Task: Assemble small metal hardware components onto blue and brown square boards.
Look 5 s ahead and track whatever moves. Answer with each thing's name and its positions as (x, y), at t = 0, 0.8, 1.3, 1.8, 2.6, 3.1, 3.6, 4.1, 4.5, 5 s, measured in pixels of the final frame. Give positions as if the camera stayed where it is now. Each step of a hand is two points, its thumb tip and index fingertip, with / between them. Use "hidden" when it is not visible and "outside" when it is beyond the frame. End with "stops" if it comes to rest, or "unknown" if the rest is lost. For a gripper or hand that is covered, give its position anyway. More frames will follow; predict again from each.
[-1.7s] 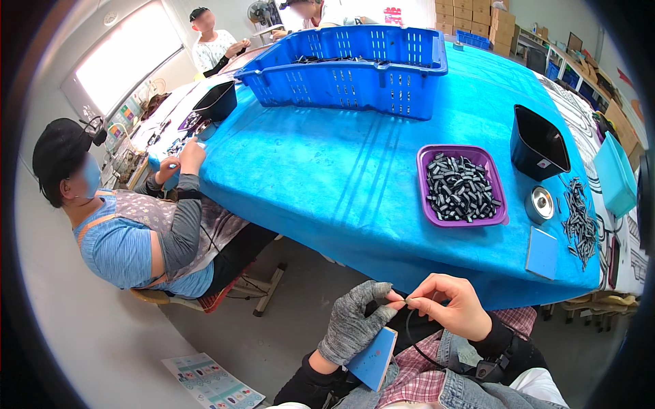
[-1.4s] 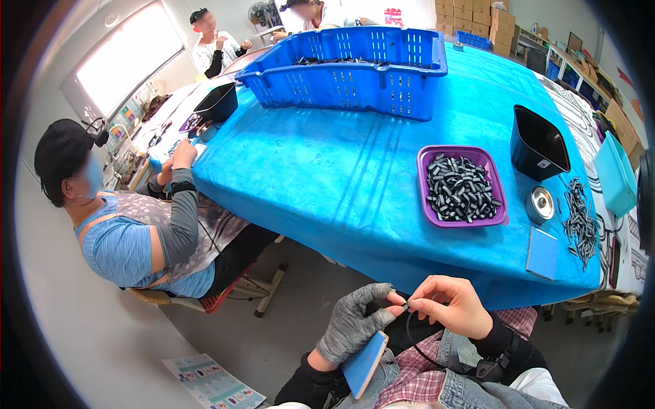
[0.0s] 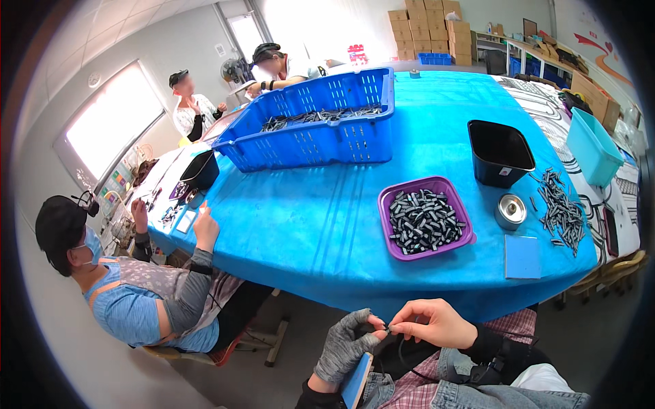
blue and brown square board: (356, 380) (373, 368) (428, 373) (477, 370) (483, 367) (469, 352) (447, 361) (425, 365) (427, 363) (409, 381)
small black and grey striped strip: (388, 327) (399, 332) hidden hidden (520, 307) (507, 294) (514, 198) stops
left hand: (382, 333)/(375, 321) (391, 335)/(384, 309) (460, 327)/(457, 318) (503, 317)/(504, 315) (507, 312)/(510, 299) (496, 301)/(496, 290) (466, 320)/(469, 337) (434, 337)/(438, 341) (429, 338)/(431, 338) (405, 373)/(413, 368)
right hand: (396, 327)/(392, 325) (410, 329)/(404, 327) (487, 330)/(487, 327) (523, 348)/(523, 344) (528, 306)/(530, 303) (516, 292)/(517, 289) (522, 199)/(525, 200) (516, 202)/(519, 201) stops

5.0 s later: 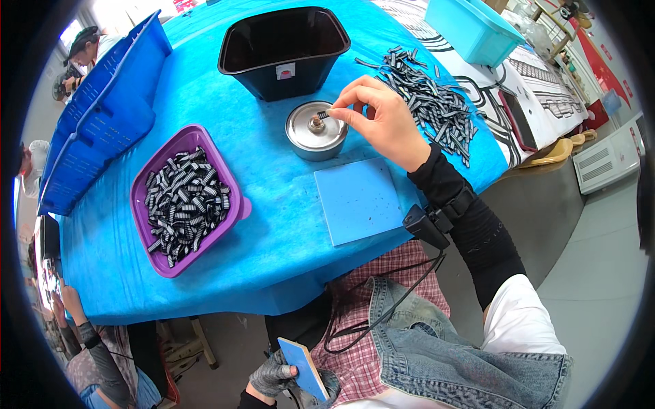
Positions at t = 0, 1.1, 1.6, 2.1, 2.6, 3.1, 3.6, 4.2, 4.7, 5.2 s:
blue and brown square board: (303, 369) (337, 207) (313, 245) (333, 264) (335, 310) (335, 320) (321, 320) (311, 280) (297, 277) (304, 279)
small black and grey striped strip: (323, 115) (345, 208) (360, 204) (343, 242) (225, 221) hidden hidden hidden hidden hidden
small black and grey striped strip: (429, 152) (429, 152) (429, 152) (429, 152) (429, 152) (429, 152) (418, 146) (319, 260) (309, 264) (309, 272)
left hand: (291, 366)/(302, 350) (325, 192)/(344, 144) (319, 225)/(319, 211) (333, 246)/(327, 235) (330, 298)/(332, 287) (331, 312)/(332, 293) (316, 311)/(314, 294) (305, 271)/(291, 255) (286, 267)/(269, 258) (308, 286)/(294, 278)
right hand: (336, 113)/(339, 110) (355, 205)/(365, 203) (374, 212)/(378, 206) (365, 250)/(361, 241) (261, 230)/(258, 220) unknown

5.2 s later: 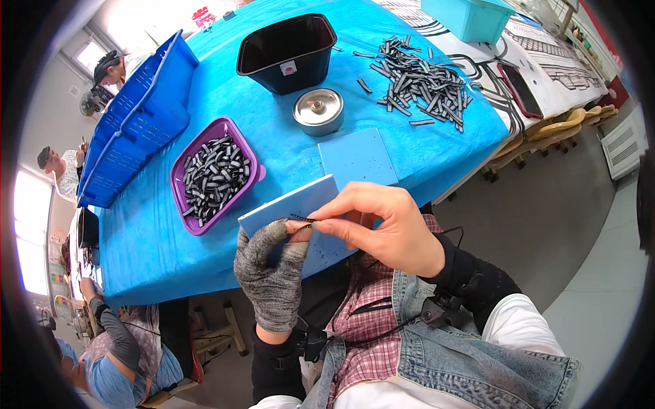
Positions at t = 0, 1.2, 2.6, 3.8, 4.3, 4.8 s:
blue and brown square board: (300, 227) (302, 231) (292, 224) (289, 204) (321, 175) (306, 189)
small black and grey striped strip: (304, 221) (311, 222) (323, 101) (351, 177) (348, 179) (341, 160)
left hand: (304, 235)/(290, 224) (304, 230)/(288, 223) (286, 216)/(276, 206) (286, 195)/(280, 166) (319, 159)/(329, 137) (309, 173)/(315, 165)
right hand: (327, 229)/(318, 215) (328, 222)/(327, 216) (334, 98)/(340, 95) (358, 173)/(366, 167) (356, 177)/(362, 172) (355, 165)/(357, 160)

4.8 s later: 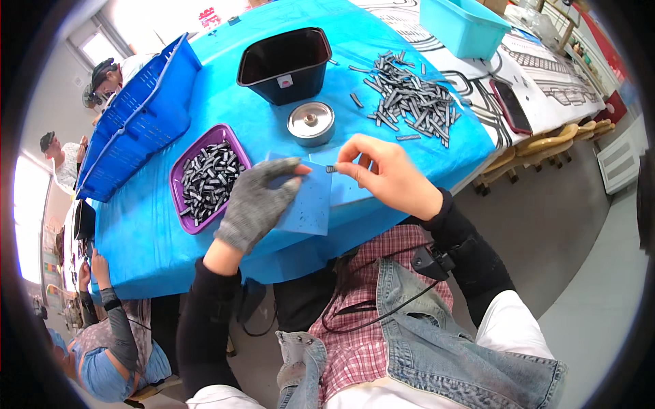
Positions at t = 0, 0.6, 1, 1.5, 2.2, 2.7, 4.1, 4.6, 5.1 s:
blue and brown square board: (297, 194) (315, 239) (306, 236) (308, 237) (273, 249) (292, 228) (290, 228) (286, 230) (85, 238)
small black and grey striped strip: (331, 169) (313, 213) (311, 217) (316, 222) hidden hidden hidden hidden hidden
left hand: (301, 180)/(307, 172) (306, 214)/(307, 207) (309, 225)/(303, 213) (307, 229)/(303, 214) (264, 233)/(267, 229) (283, 215)/(284, 209) (282, 215)/(283, 207) (277, 220)/(277, 210) (76, 228)/(61, 229)
right hand: (344, 174)/(346, 170) (331, 217)/(321, 209) (328, 215)/(326, 206) (329, 225)/(333, 215) (320, 114)/(324, 106) (405, 131)/(409, 127) (405, 126)/(407, 123) (402, 125)/(404, 122) (410, 122)/(412, 121)

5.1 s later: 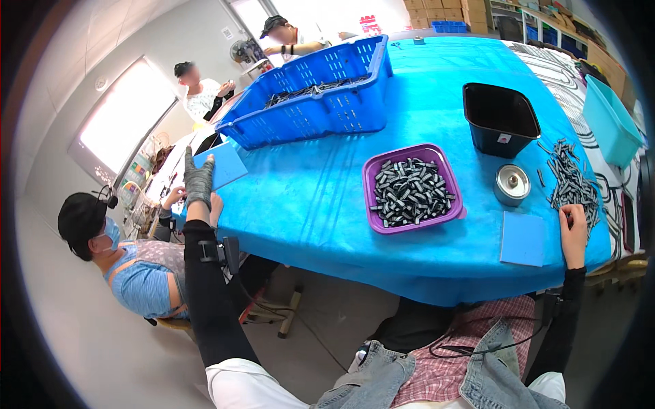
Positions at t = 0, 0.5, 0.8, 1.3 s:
blue and brown square board: (218, 168) (228, 154) (228, 153) (304, 209)
left hand: (214, 155)/(192, 145) (222, 143)/(201, 136) (219, 143)/(199, 137) (291, 199)/(283, 187)
right hand: (563, 211)/(565, 211) (564, 214)/(566, 213) (564, 214)/(565, 210) (574, 208)/(580, 199)

